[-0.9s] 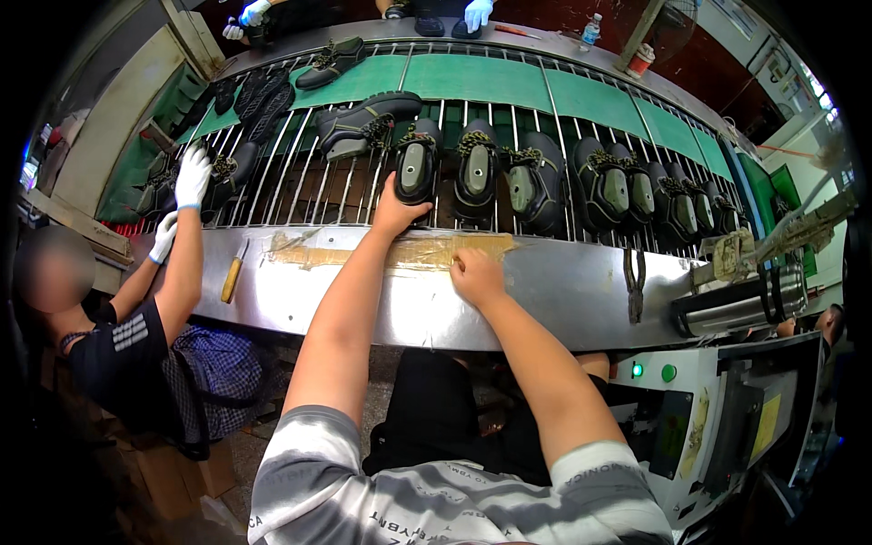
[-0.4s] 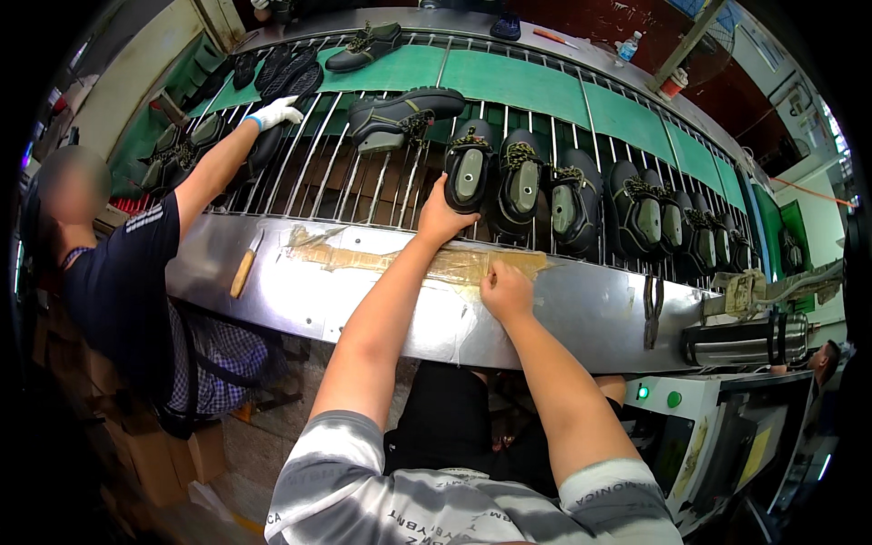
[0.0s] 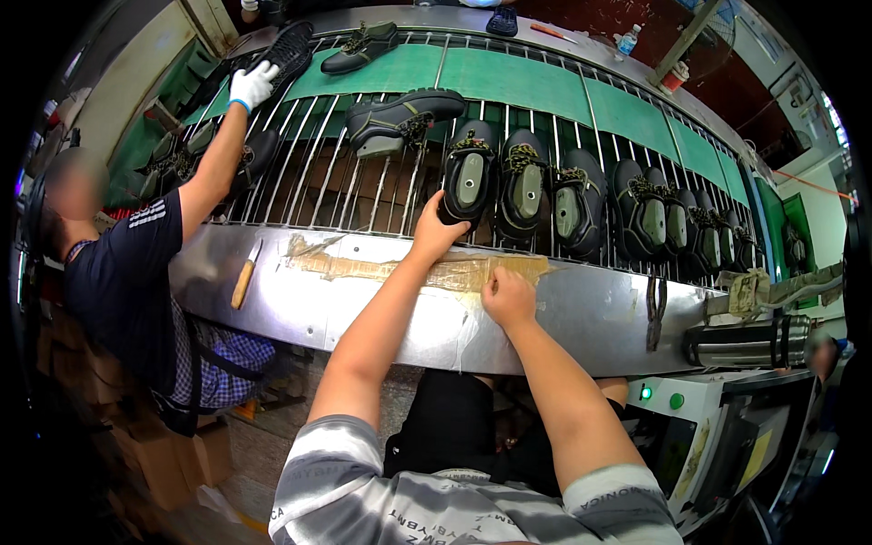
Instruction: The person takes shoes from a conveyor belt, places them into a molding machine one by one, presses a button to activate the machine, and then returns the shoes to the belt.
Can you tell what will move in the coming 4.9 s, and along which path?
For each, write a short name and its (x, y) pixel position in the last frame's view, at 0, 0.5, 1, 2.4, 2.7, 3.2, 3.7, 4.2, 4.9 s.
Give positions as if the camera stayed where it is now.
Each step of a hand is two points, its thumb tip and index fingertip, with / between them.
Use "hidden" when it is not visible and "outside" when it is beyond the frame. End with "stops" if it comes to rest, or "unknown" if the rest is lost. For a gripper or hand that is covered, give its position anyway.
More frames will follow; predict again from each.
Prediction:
black safety shoe with yellow laces: (402, 120) (402, 120) (399, 112) (576, 500) (651, 532) outside outside outside outside
left hand: (466, 226)/(441, 193) (456, 226)/(443, 188) (429, 120)/(432, 89) (549, 396)/(570, 402) (611, 525)/(622, 495) (581, 484)/(583, 479) (590, 478)/(586, 481) stops
right hand: (491, 283)/(496, 282) (483, 284)/(488, 284) (475, 286)/(481, 286) (601, 496)/(572, 469) (628, 541)/(667, 505) outside outside outside outside

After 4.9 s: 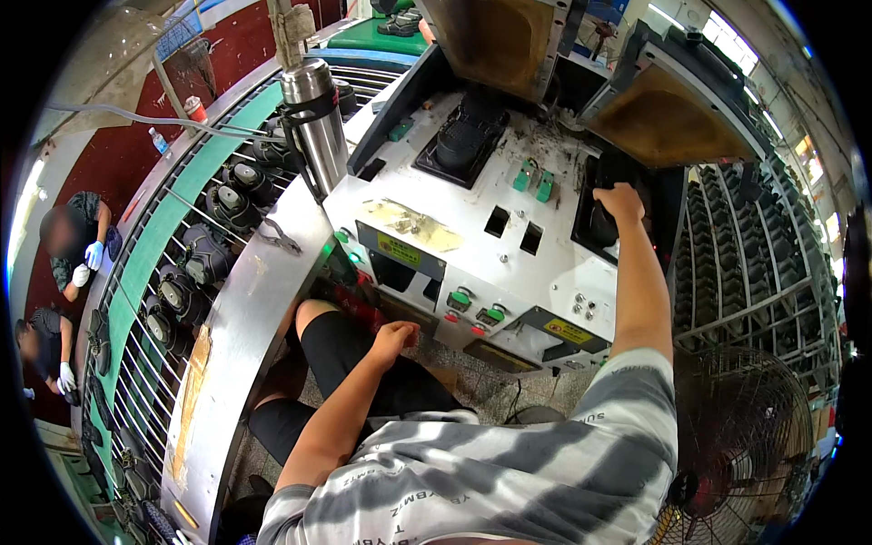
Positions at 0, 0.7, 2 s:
left hand: (410, 329)/(418, 329) (423, 341)/(426, 341) (232, 429)/(235, 430)
right hand: (599, 199)/(617, 189) (602, 244)/(617, 231) (468, 115)/(511, 108)

